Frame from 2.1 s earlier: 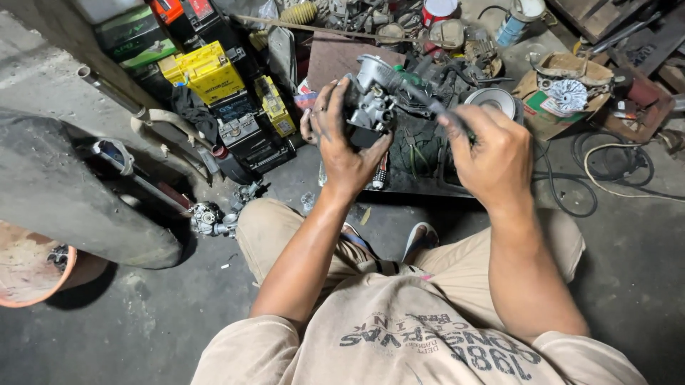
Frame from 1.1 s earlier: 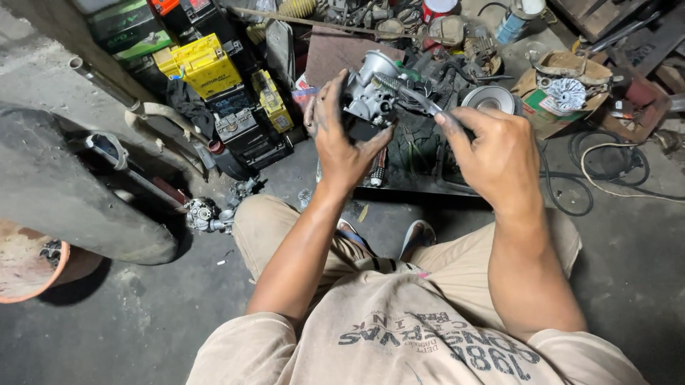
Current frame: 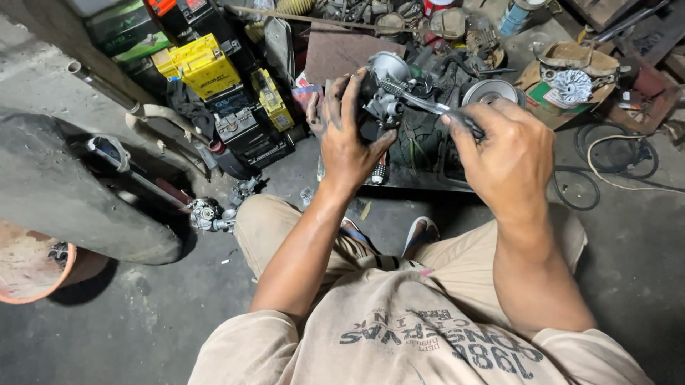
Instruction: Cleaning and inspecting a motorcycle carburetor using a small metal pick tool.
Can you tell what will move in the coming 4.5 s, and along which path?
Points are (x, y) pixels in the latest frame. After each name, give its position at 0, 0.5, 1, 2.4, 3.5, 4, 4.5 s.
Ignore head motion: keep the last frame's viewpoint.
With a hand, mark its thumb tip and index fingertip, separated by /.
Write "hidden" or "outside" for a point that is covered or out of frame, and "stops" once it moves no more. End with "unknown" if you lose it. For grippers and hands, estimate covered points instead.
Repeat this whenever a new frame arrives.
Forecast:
small wire brush with black and green handle: (430, 106) (440, 94) (433, 95) (436, 92) (437, 85) (435, 112) (432, 109)
left hand: (392, 136)/(360, 75) (396, 134)/(353, 76) (395, 132)/(352, 75) (396, 128)/(382, 82) (388, 132)/(386, 91) (390, 135)/(368, 88) (393, 137)/(360, 83)
right hand: (449, 119)/(463, 111) (454, 105)/(467, 103) (453, 113)/(466, 103) (452, 109)/(465, 103) (460, 106)/(473, 107) (452, 134)/(462, 130) (448, 130)/(459, 122)

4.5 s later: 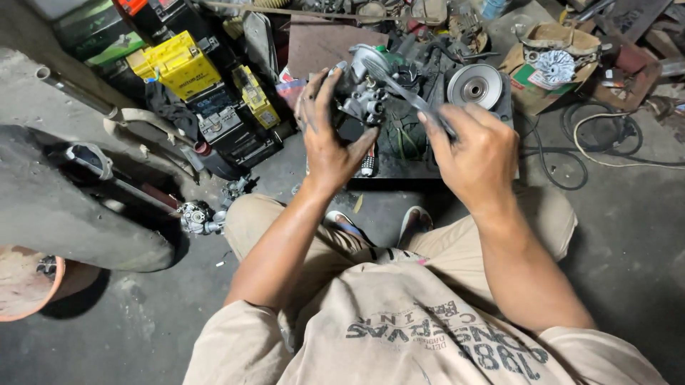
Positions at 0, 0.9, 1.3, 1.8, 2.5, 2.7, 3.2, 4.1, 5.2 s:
silver metal carburetor: (361, 93) (337, 85) (339, 87) (338, 84) (340, 86) (335, 84) (332, 86) (342, 89) (337, 89)
small wire brush with black and green handle: (410, 97) (398, 88) (392, 82) (399, 88) (398, 90) (403, 90) (409, 91) (400, 90) (393, 88)
left hand: (375, 129)/(335, 76) (366, 114)/(306, 73) (369, 113)/(313, 75) (357, 103)/(315, 79) (342, 90)/(321, 85) (328, 87)/(320, 86) (319, 87)/(318, 89) (341, 96)/(319, 92) (370, 115)/(306, 76)
right hand: (428, 118)/(438, 109) (419, 110)/(425, 102) (411, 103)/(419, 95) (414, 105)/(423, 98) (409, 106)/(418, 103) (418, 106)/(426, 104) (422, 108)/(430, 107) (410, 103)/(418, 99) (410, 108)/(417, 108)

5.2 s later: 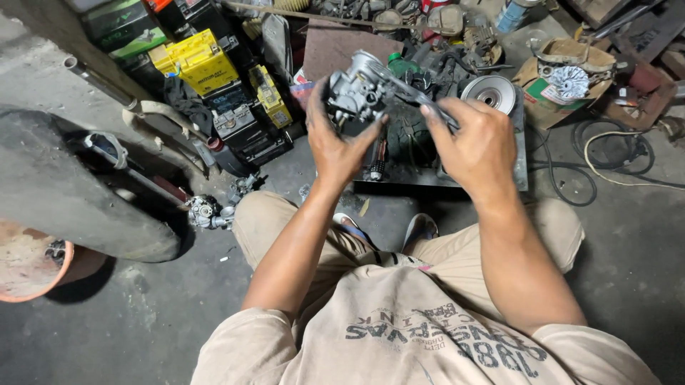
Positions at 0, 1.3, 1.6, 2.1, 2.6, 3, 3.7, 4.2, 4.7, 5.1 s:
silver metal carburetor: (356, 92) (365, 102) (370, 98) (339, 80) (345, 75) (350, 81) (350, 83) (358, 86) (356, 90) (365, 93)
small wire brush with black and green handle: (413, 94) (421, 99) (424, 89) (427, 97) (441, 84) (413, 90) (422, 87) (425, 92) (429, 102) (425, 103)
left hand: (388, 119)/(327, 77) (382, 131)/(358, 88) (383, 134)/(354, 85) (377, 108)/(308, 71) (343, 80)/(321, 73) (339, 86)/(338, 86) (364, 92)/(329, 83) (357, 88)/(337, 89) (340, 88)/(349, 99) (347, 88)/(356, 101)
right hand: (429, 115)/(436, 114) (441, 120)/(449, 113) (445, 114)/(451, 109) (444, 116)/(450, 114) (458, 108)/(457, 105) (428, 106)/(430, 105) (439, 106)/(447, 101) (435, 108)/(440, 106) (444, 119)/(448, 115) (435, 120)/(440, 116)

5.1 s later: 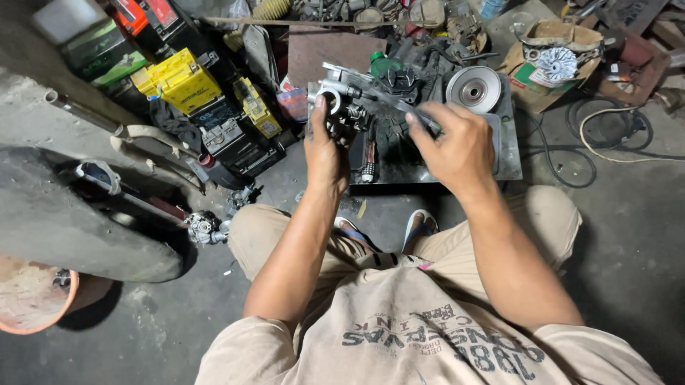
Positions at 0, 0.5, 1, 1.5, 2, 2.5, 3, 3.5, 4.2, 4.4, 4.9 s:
silver metal carburetor: (341, 101) (338, 107) (339, 106) (346, 112) (340, 107) (335, 100) (336, 100) (339, 91) (327, 95) (331, 93) (329, 90)
small wire brush with black and green handle: (400, 105) (407, 104) (407, 114) (393, 120) (396, 114) (393, 105) (394, 114) (397, 113) (397, 131) (407, 126) (419, 115)
left hand: (321, 98)/(335, 109) (294, 103)/(345, 107) (294, 99)/(347, 105) (303, 102)/(350, 107) (314, 104)/(330, 102) (318, 104)/(323, 106) (309, 103)/(333, 103) (342, 103)/(326, 109) (364, 119)/(294, 96) (361, 119)/(301, 95) (354, 118)/(303, 92)
right hand: (412, 121)/(417, 117) (421, 117)/(424, 118) (421, 124)/(428, 124) (412, 137)/(413, 135) (411, 130)/(415, 128) (409, 124)/(413, 118) (410, 133)/(411, 126) (413, 140)/(413, 131) (412, 154)/(425, 141) (417, 136)/(430, 130) (443, 127)/(451, 129)

